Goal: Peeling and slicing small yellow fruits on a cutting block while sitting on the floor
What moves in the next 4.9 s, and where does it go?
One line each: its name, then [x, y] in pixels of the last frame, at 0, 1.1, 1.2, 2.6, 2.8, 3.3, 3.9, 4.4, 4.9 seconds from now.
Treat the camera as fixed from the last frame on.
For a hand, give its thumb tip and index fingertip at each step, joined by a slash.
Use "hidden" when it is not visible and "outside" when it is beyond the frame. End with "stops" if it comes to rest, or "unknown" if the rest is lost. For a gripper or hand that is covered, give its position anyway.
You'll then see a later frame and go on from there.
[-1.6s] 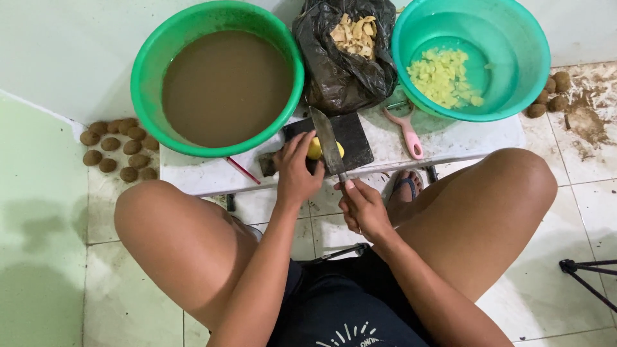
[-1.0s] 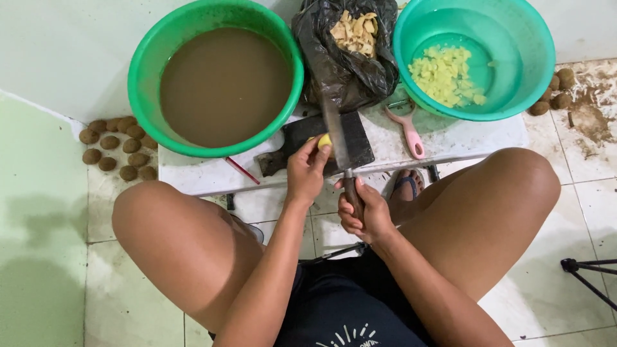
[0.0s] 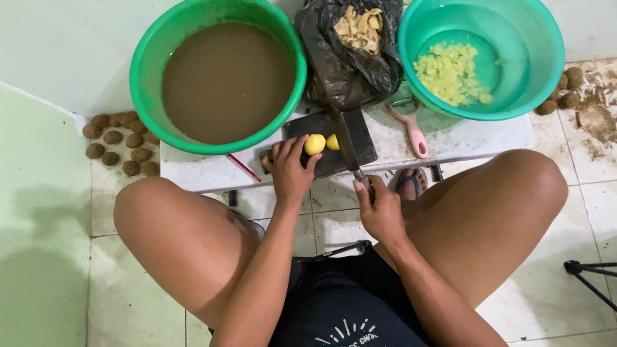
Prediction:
kitchen knife: [351, 159] [328, 169] [328, 168] [318, 158] [317, 154] [319, 156] [326, 153] [356, 165] [358, 181]
left hand: [321, 154]/[307, 137] [308, 151]/[304, 137] [307, 151]/[304, 137] [306, 148]/[302, 134] [309, 150]/[305, 134] [310, 150]/[304, 136] [313, 151]/[305, 137] [323, 149]/[304, 137] [318, 152]/[305, 130]
right hand: [357, 185]/[362, 184] [335, 200]/[344, 182] [336, 200]/[345, 182] [324, 183]/[337, 170] [322, 183]/[337, 169] [321, 179]/[337, 177] [332, 176]/[336, 178] [365, 198]/[375, 198] [367, 213]/[376, 207]

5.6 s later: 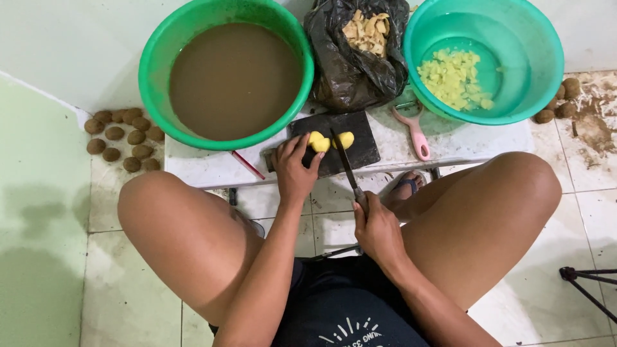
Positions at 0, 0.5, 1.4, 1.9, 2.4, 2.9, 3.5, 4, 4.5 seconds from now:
kitchen knife: [350, 175] [344, 173] [333, 165] [346, 163] [343, 166] [335, 165] stops
right hand: [356, 205]/[363, 195] [347, 204]/[355, 189] [340, 201]/[350, 187] [348, 194]/[357, 181] [345, 196]/[355, 183] [340, 198]/[350, 183] stops

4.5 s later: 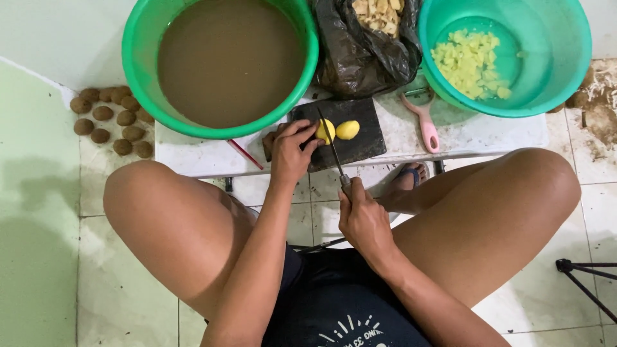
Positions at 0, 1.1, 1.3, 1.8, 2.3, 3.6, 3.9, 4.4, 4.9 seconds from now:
kitchen knife: [336, 159] [331, 150] [334, 155] [339, 174] [352, 191] [384, 178] [390, 173] [361, 167] [354, 166]
larger peeled yellow potato piece: [326, 131] [324, 134] [326, 133] [325, 135] [328, 134] [306, 116] [307, 121] stops
left hand: [320, 139]/[317, 121] [325, 142]/[320, 122] [325, 140]/[320, 121] [325, 140]/[321, 122] [327, 145]/[322, 125] [339, 135]/[329, 114] [359, 141]/[354, 120] [335, 147]/[335, 133] [335, 147]/[335, 135]
right hand: [342, 195]/[356, 180] [336, 186]/[349, 173] [339, 192]/[351, 179] [346, 209]/[356, 198] [360, 230]/[371, 212] [390, 218]/[394, 207] [392, 211]/[399, 200] [366, 202]/[375, 187] [355, 201]/[366, 187]

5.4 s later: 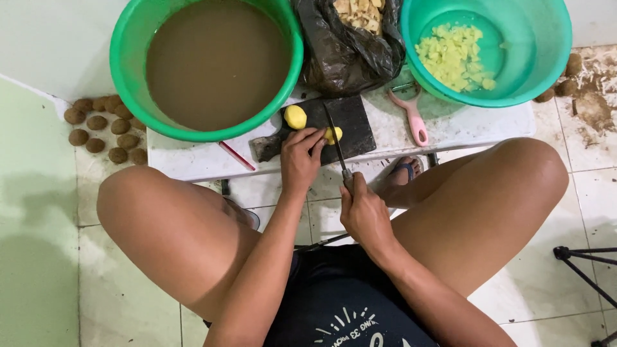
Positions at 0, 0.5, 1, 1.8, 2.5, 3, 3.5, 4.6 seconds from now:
kitchen knife: [340, 155] [335, 147] [342, 167] [385, 174] [369, 163] [353, 168] [346, 162] [357, 157]
left hand: [325, 141]/[326, 130] [324, 138]/[325, 126] [326, 138]/[326, 128] [347, 141]/[322, 126] [333, 146]/[321, 124] [331, 142]/[325, 125] [327, 144]/[323, 126] [325, 139]/[322, 125]
right hand: [343, 189]/[356, 175] [339, 179]/[351, 168] [346, 202]/[357, 189] [388, 213]/[396, 204] [374, 198]/[381, 188] [356, 200]/[365, 185] [351, 195]/[361, 178] [358, 191]/[370, 176]

